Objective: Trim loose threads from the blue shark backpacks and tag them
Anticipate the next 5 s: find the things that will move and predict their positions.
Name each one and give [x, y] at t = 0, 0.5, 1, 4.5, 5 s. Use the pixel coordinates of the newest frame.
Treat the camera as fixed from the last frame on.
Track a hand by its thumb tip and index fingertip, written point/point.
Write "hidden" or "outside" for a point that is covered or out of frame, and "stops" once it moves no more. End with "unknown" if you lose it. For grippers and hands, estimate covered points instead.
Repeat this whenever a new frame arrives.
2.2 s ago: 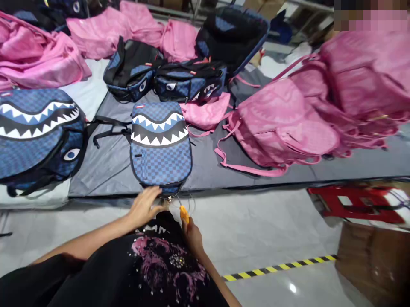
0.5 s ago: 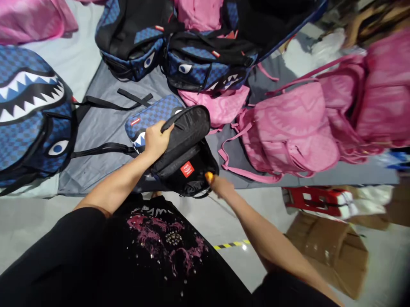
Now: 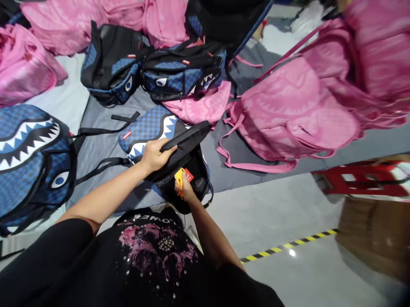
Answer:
orange tool with thin metal nozzle: [179, 178] [179, 176] [176, 173] hidden [201, 149]
blue checkered shark backpack: [168, 153] [176, 149] [172, 144] [172, 147] [174, 147]
left hand: [178, 144]/[171, 150] [189, 141]/[179, 146] [173, 122]/[166, 117] [213, 205]/[218, 198] [212, 205]/[216, 197]

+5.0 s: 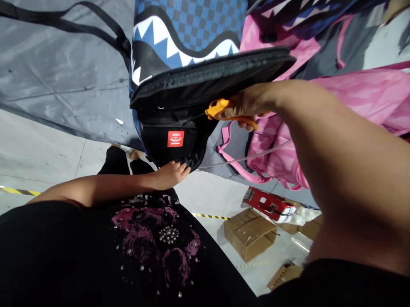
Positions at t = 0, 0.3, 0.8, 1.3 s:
orange tool with thin metal nozzle: [219, 107] [216, 117] [212, 103] [216, 119]
left hand: [181, 174]/[189, 170] [181, 174]/[189, 168] [182, 177]/[189, 170] [175, 165]/[174, 164]
right hand: [215, 115]/[226, 118] [211, 125]/[226, 131] [204, 109]/[220, 114] [219, 105]/[235, 120]

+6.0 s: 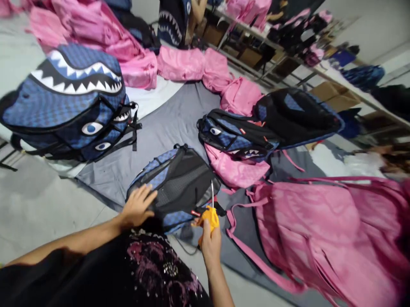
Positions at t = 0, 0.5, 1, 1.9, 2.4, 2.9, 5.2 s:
orange tool with thin metal nozzle: [210, 218] [202, 209] [196, 200] [227, 241] [240, 241] [197, 270] [176, 272]
blue checkered shark backpack: [176, 188] [172, 195] [172, 199] [176, 198] [183, 190] [189, 191] [201, 190]
left hand: [152, 210]/[156, 193] [145, 187]/[146, 200] [143, 193]/[146, 202] [173, 242]/[180, 225] [189, 224]/[192, 210] [155, 191]/[156, 193] [175, 225]/[177, 205]

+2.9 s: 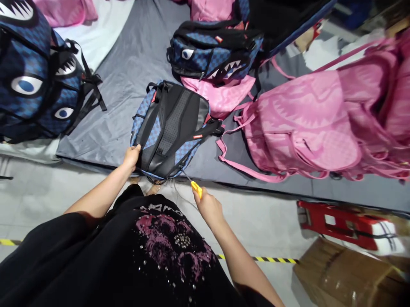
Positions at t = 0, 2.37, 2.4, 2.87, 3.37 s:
orange tool with thin metal nozzle: [197, 189] [181, 198] [180, 197] [188, 205] [186, 204]
blue checkered shark backpack: [172, 130] [182, 123] [182, 123] [185, 130] [194, 133]
left hand: [140, 143]/[142, 145] [167, 162]/[165, 147] [169, 169]/[171, 151] [195, 169]/[206, 152] [166, 176]/[169, 166]
right hand: [196, 192]/[200, 192] [178, 202]/[180, 201] [177, 202]/[179, 201] [184, 206]/[188, 201] [184, 209]/[184, 202]

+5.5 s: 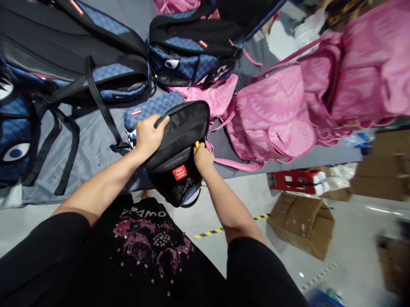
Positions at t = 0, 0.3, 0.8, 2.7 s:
orange tool with thin metal nozzle: [197, 146] [187, 197] [173, 171] [188, 154]
blue checkered shark backpack: [170, 145] [166, 143] [172, 146] [166, 137]
left hand: [173, 120]/[162, 134] [178, 118]/[168, 130] [188, 124]/[173, 132] [164, 191]/[160, 187]
right hand: [195, 151]/[198, 151] [185, 195]/[190, 198] [179, 166]/[171, 174] [183, 160]/[196, 159]

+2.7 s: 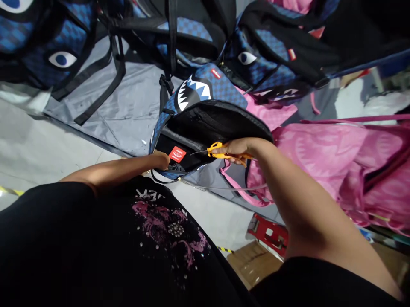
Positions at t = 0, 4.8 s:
blue checkered shark backpack: [202, 124] outside
blue checkered shark backpack: [176, 30] [192, 142]
left hand: [170, 172]/[167, 168] [151, 126]/[155, 134]

